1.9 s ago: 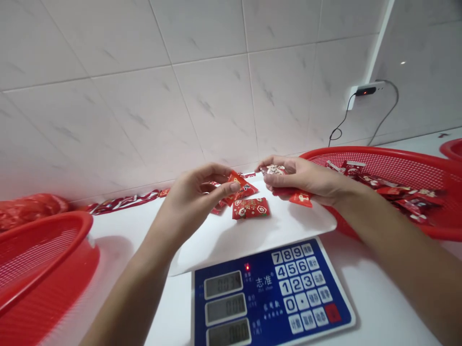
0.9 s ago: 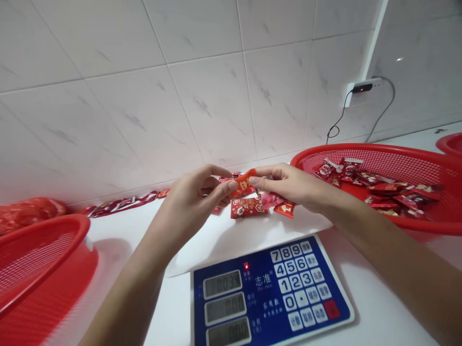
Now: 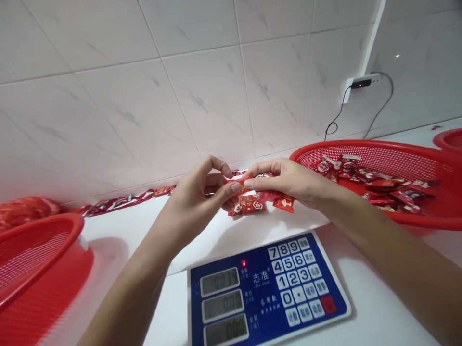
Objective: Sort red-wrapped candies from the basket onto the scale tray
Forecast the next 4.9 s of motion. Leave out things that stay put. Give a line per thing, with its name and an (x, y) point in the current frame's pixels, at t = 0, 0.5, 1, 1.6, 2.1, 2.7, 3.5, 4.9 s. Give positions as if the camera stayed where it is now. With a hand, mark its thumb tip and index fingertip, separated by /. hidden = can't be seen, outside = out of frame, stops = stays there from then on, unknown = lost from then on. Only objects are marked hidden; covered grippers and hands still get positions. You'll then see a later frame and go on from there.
dark red candy with cream label: (263, 179) (255, 171) (246, 162) (238, 180) (240, 187) (241, 190) (238, 174) (241, 208)
red candy with gold lettering: (284, 203) (279, 198) (280, 198) (301, 205) (305, 204) (304, 206) (304, 200) (305, 215)
left hand: (245, 182)/(228, 181) (227, 184)/(221, 186) (255, 183)/(245, 184) (241, 175)/(223, 183) (239, 187)/(224, 192) (239, 188)/(225, 192) (246, 185)/(234, 172) (248, 197)/(244, 210)
right hand: (240, 194)/(243, 186) (245, 179)/(239, 181) (234, 171)/(240, 154) (247, 199)/(247, 195) (250, 194)/(263, 197) (251, 197)/(265, 196) (234, 169)/(256, 182) (244, 202)/(262, 210)

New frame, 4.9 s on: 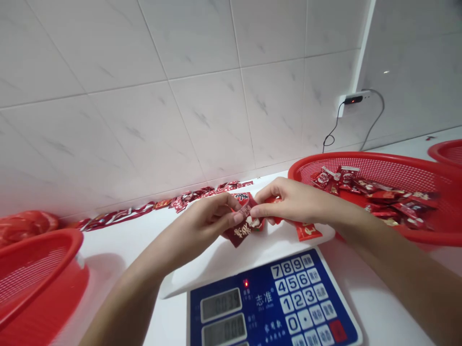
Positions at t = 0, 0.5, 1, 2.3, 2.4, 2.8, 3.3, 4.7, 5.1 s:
dark red candy with cream label: (243, 224) (248, 244) (247, 240) (245, 204) (245, 199) (248, 205) (249, 212) hidden hidden
red candy with gold lettering: (308, 231) (336, 247) (329, 240) (317, 224) (318, 223) (317, 226) (316, 229) (278, 219) (248, 198)
left hand: (251, 212)/(247, 225) (253, 237)/(262, 248) (246, 231)/(251, 240) (250, 199)/(248, 201) (249, 196)/(244, 199) (252, 202)/(243, 205) (252, 210)/(249, 213) (289, 225)/(285, 236) (244, 195)/(235, 217)
right hand: (246, 217)/(264, 225) (252, 235)/(277, 249) (251, 227)/(277, 239) (249, 202)/(254, 203) (248, 204)/(255, 209) (252, 205)/(259, 213) (253, 210)/(260, 220) (239, 165)/(246, 172) (239, 194)/(253, 214)

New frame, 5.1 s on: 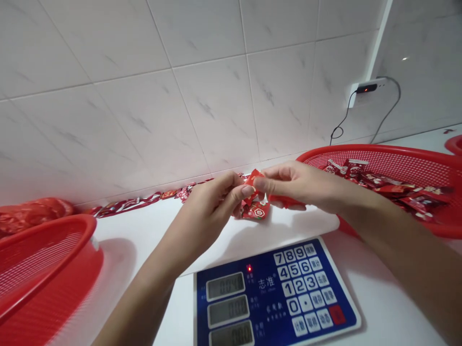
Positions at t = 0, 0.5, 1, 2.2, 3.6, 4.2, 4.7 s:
red candy with gold lettering: (252, 187) (248, 190) (249, 186) (250, 198) hidden (220, 222) (220, 222)
orange-red candy with gold print: hidden (287, 202) (287, 198) hidden (274, 214) (249, 193) (241, 188)
red candy with yellow lettering: hidden hidden hidden hidden hidden (280, 200) (267, 205)
left hand: (248, 185)/(239, 206) (242, 176)/(230, 210) (240, 188)/(241, 189) (256, 198)/(254, 205) (272, 201)/(263, 203) (250, 190)/(243, 192) (230, 183)/(229, 186)
right hand: (244, 183)/(257, 204) (247, 196)/(251, 207) (246, 179)/(258, 203) (245, 199)/(255, 202) (237, 171)/(254, 213) (245, 196)/(251, 197) (238, 180)/(236, 202)

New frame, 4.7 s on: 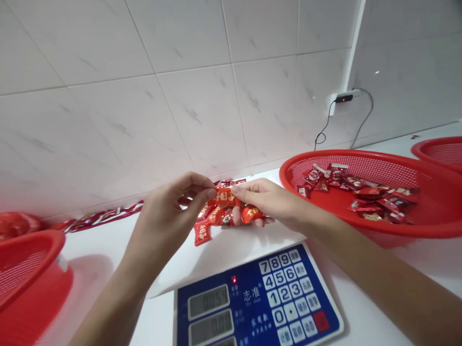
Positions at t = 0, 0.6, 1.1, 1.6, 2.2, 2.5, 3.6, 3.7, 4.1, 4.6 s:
orange-red candy with gold print: (225, 196) (229, 186) (233, 197) (233, 198) (224, 202) hidden hidden hidden hidden hidden
red candy with yellow lettering: (251, 213) (256, 208) (256, 209) (251, 193) (246, 176) (231, 195) (227, 191) (229, 190) (232, 198) (227, 207)
left hand: (212, 192)/(212, 195) (215, 179)/(206, 189) (231, 193)/(216, 218) (238, 193)/(222, 217) (226, 186)/(220, 187) (231, 190)/(225, 202) (228, 194)/(221, 214) (222, 192)/(221, 207) (216, 184)/(220, 190) (228, 194)/(222, 205)
right hand: (222, 188)/(220, 211) (228, 183)/(234, 200) (223, 187)/(234, 203) (228, 187)/(237, 204) (239, 185)/(232, 166) (227, 201)/(216, 175) (218, 191)/(222, 206) (221, 182)/(229, 207) (232, 203)/(236, 206) (238, 177)/(243, 172)

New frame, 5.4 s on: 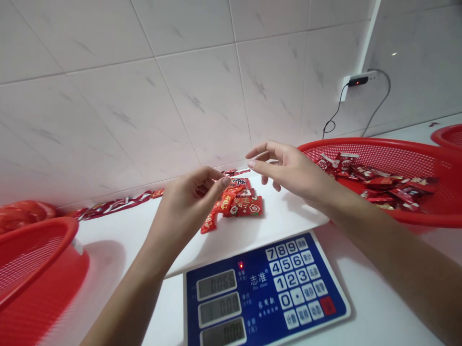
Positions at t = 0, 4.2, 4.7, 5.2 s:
handful of red-wrapped candies: hidden (359, 190) (306, 141) (258, 173)
right hand: (245, 162)/(246, 163) (369, 202)/(349, 192) (293, 137)/(307, 122) (235, 167)/(241, 163)

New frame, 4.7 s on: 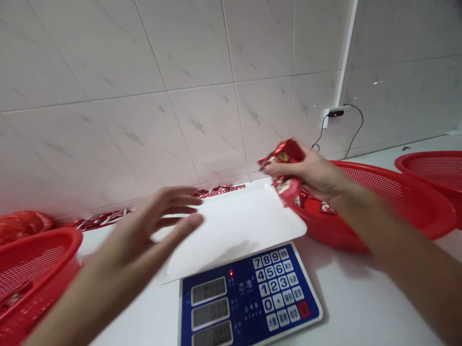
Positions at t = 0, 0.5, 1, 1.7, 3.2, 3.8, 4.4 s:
handful of red-wrapped candies: (284, 169) (248, 192) (261, 179) (250, 192) (254, 185) (262, 180) (258, 184)
red and white floral candy: hidden (227, 184) (220, 209) (219, 197) (228, 195) (218, 208) (227, 215)
left hand: (195, 217)/(192, 197) (241, 191)/(228, 190) (222, 209)/(219, 219) (232, 201)/(230, 197) (230, 190)/(227, 200) (226, 208)/(211, 202) (247, 206)/(238, 196)
right hand: (274, 166)/(284, 154) (228, 188)/(235, 183) (247, 174)/(256, 174) (234, 194)/(238, 189) (240, 173)/(246, 178) (251, 167)/(258, 172) (245, 170)/(254, 176)

